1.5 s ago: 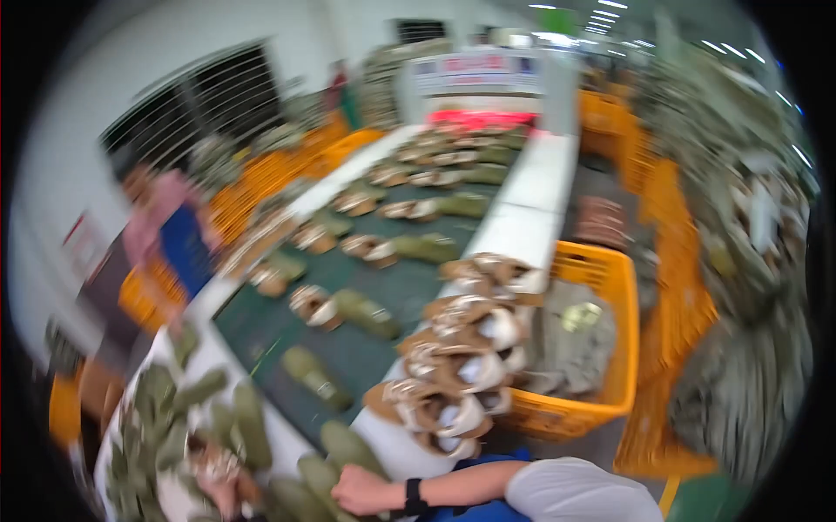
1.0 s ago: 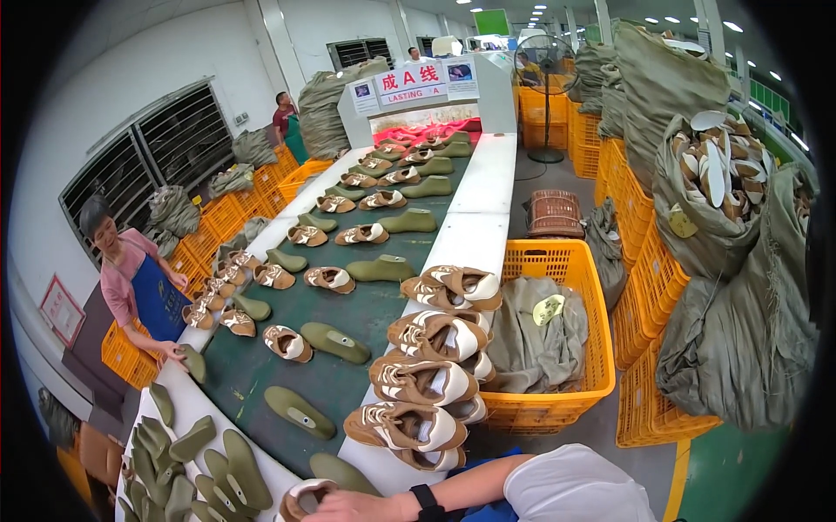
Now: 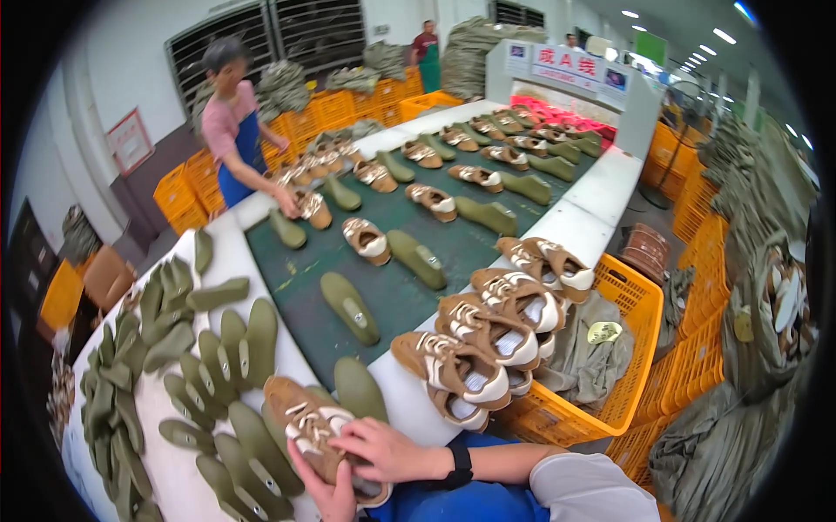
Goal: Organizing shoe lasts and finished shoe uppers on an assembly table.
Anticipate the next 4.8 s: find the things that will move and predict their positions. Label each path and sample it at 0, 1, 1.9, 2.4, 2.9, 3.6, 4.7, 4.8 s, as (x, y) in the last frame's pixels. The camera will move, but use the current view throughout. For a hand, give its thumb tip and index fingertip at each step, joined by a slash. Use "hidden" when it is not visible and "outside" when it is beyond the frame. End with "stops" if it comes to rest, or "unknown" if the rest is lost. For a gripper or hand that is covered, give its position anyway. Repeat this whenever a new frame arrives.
brown and white shoe upper: (320, 437) (324, 419) (328, 436) (294, 437) (323, 425) (295, 370) (309, 283) (309, 283)
green shoe last: (248, 476) (248, 476) (248, 476) (248, 476) (254, 460) (249, 470) stops
green shoe last: (225, 489) (225, 489) (225, 489) (217, 498) (210, 507) (209, 475) stops
left hand: (345, 462)/(294, 438) (327, 458)/(311, 447) (342, 470)/(346, 459) (322, 453)/(291, 438) (267, 469)/(235, 463) (249, 483)/(236, 482) stops
right hand: (356, 463)/(336, 441) (368, 452)/(352, 452) (374, 425)/(361, 398) (380, 486)/(365, 469) (361, 442)/(361, 424) (318, 410)/(326, 388) (309, 368)/(300, 361) (306, 384)/(298, 377)

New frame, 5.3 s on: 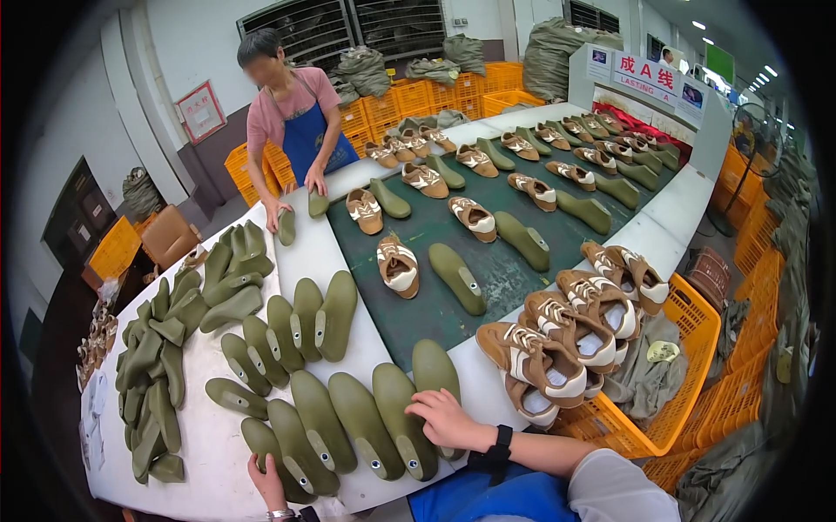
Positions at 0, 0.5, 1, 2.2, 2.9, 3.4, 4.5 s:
green shoe last: (436, 381) (436, 381) (436, 381) (452, 361) (452, 359) (418, 326) (388, 310)
left hand: (269, 457)/(251, 450) (293, 472)/(269, 456) (295, 470)/(272, 455) (341, 457)/(312, 445) (340, 457)/(316, 449) stops
right hand: (427, 423)/(408, 412) (434, 425)/(401, 425) (430, 420)/(403, 422) (469, 411)/(452, 394) (470, 406)/(454, 385) (431, 319)/(430, 303) (398, 335)/(382, 308)

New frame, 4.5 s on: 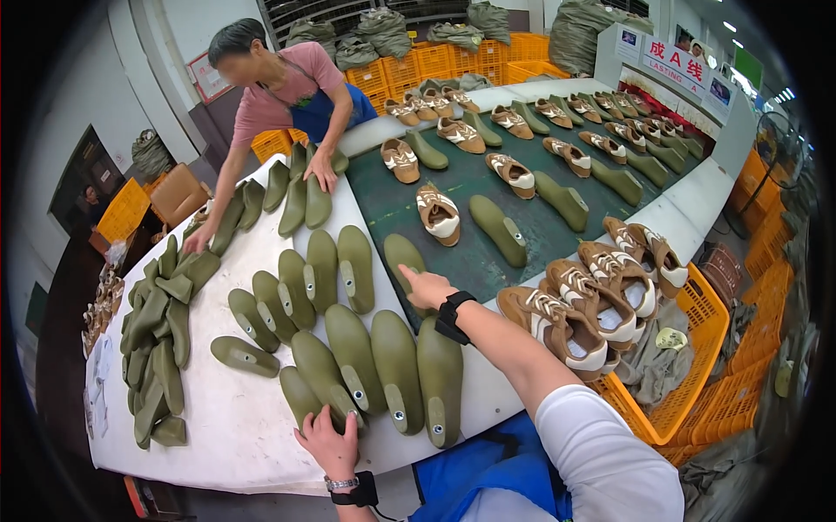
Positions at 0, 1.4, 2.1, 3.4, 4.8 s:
brown and white shoe upper: (554, 326) (554, 326) (554, 326) (442, 412) (389, 213)
green shoe last: (406, 268) (430, 271) stops
right hand: (416, 294)/(401, 265) (638, 425)/(557, 492) (478, 384)/(464, 345) (506, 381)/(507, 394) (400, 230)/(379, 220)

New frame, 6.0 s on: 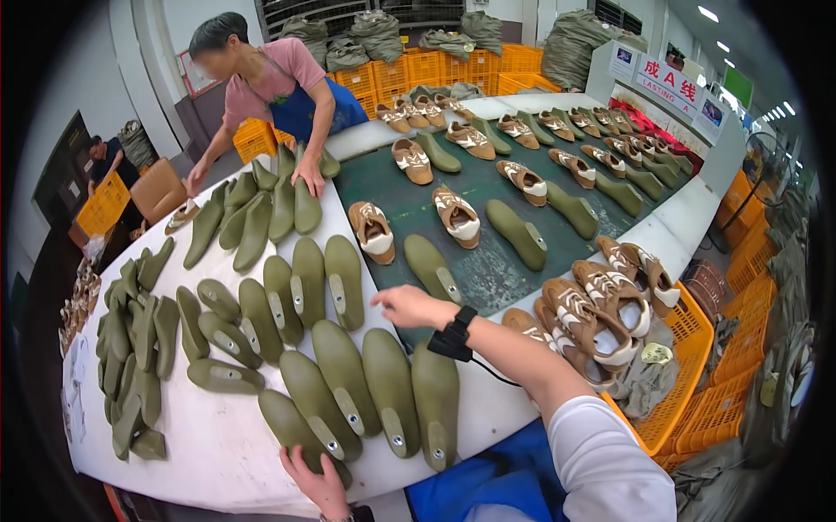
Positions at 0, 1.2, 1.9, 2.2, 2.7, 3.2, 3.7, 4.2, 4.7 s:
green shoe last: (436, 403) (436, 403) (468, 406) (474, 397) stops
green shoe last: (392, 390) (392, 390) (426, 391) (429, 390) (432, 388) (428, 382) stops
green shoe last: (346, 376) (346, 376) (386, 388) (388, 385) stops
green shoe last: (319, 403) (319, 403) (342, 385) (345, 382) (345, 384) (345, 374) stops
green shoe last: (295, 431) (313, 432) (318, 411) stops
left hand: (322, 459)/(298, 447) (345, 456)/(316, 435) (342, 435)/(316, 411) (337, 416)/(311, 402) (329, 435)/(306, 424) (320, 440)/(302, 428) (363, 445)/(326, 441) (365, 446)/(330, 442) (369, 448)/(333, 445)
right hand: (390, 313)/(376, 302) (466, 429)/(430, 402) (465, 427)/(452, 395) (467, 412)/(459, 385) (456, 423)/(454, 398) (452, 423)/(450, 402) (464, 419)/(462, 403) (463, 406)/(461, 393) (468, 408)/(465, 394)

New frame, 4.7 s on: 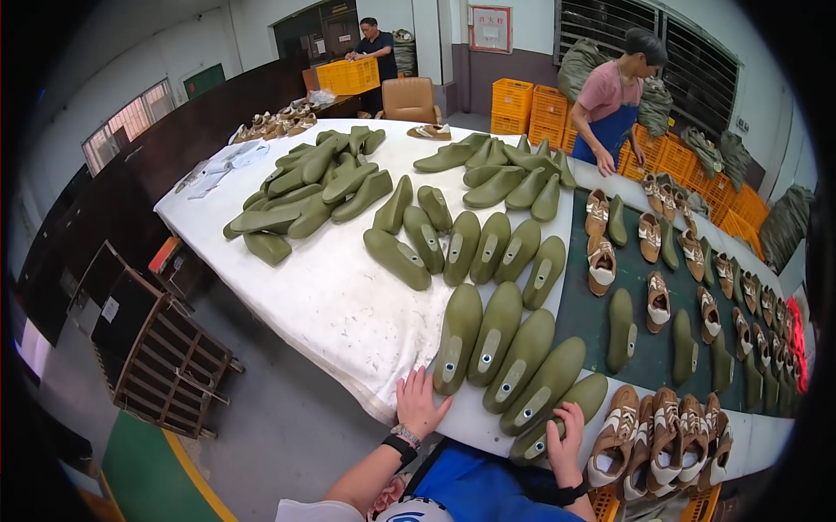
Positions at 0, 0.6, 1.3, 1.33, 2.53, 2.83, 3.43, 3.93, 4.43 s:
green shoe last: (311, 217) (311, 217) (317, 217) (318, 216) (349, 279) (388, 318) (401, 319) (413, 314) (410, 318)
green shoe last: (362, 196) (362, 196) (362, 196) (362, 196) (375, 209) (380, 211) (340, 300) (385, 303) (385, 303)
green shoe last: (350, 181) (350, 181) (350, 181) (350, 181) (350, 181) (350, 181) (350, 181) (350, 181) (342, 212)
left hand: (450, 399)/(430, 374) (446, 411)/(427, 384) (307, 241)/(302, 230) (309, 242)/(304, 232) (384, 222)/(378, 205) (387, 219)/(379, 205) (332, 318)/(357, 318) (387, 235)/(386, 208) (337, 234)/(340, 229)
right hand: (550, 428)/(557, 416) (536, 440)/(544, 424) (516, 398)/(527, 384) (489, 395)/(501, 383) (358, 322)/(374, 312) (388, 368)/(412, 366) (399, 366)/(420, 374) (414, 372)/(434, 363) (424, 367)/(442, 356)

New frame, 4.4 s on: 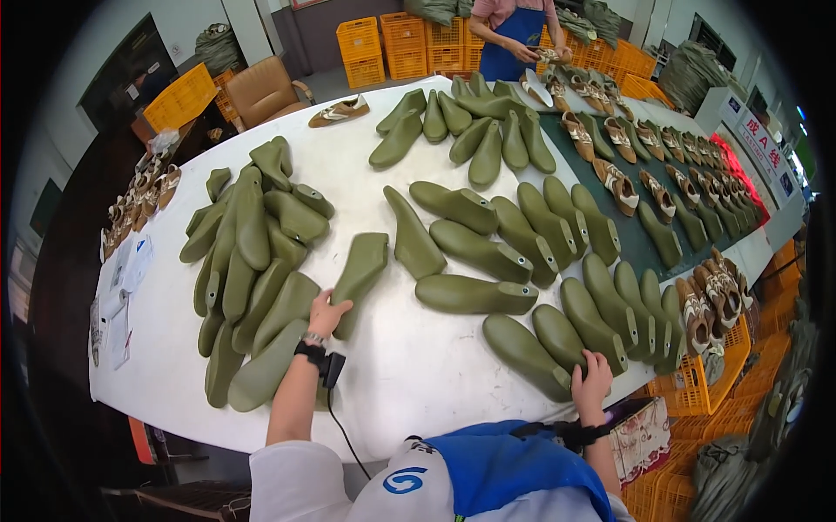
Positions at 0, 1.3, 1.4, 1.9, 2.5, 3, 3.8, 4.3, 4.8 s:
green shoe last: (358, 279) (443, 177) stops
green shoe last: (266, 367) (292, 351) (342, 336) (454, 344) (490, 371) stops
green shoe last: (291, 390) (291, 390) (291, 390) (291, 390) (300, 383) (429, 364) stops
green shoe last: (286, 308) (286, 308) (286, 308) (286, 308) (286, 308) (286, 308) (368, 237) (409, 142) (409, 142)
green shoe last: (260, 303) (260, 303) (260, 303) (260, 303) (260, 303) (260, 303) (260, 303) (255, 323) (274, 352)
left hand: (353, 304)/(342, 293) (307, 357)/(294, 324) (347, 355)/(334, 315) (353, 368)/(336, 345) (264, 368)/(251, 381) (411, 345)/(408, 339) (356, 261)/(367, 258) (285, 278)/(281, 265) (302, 356)/(283, 322)
right hand: (579, 371)/(588, 353) (442, 256)/(434, 257) (425, 306)/(410, 329) (483, 376)/(471, 343) (521, 397)/(523, 369) (482, 384)/(476, 360) (494, 379)/(489, 363) (507, 390)/(504, 376) (499, 397)/(494, 381)

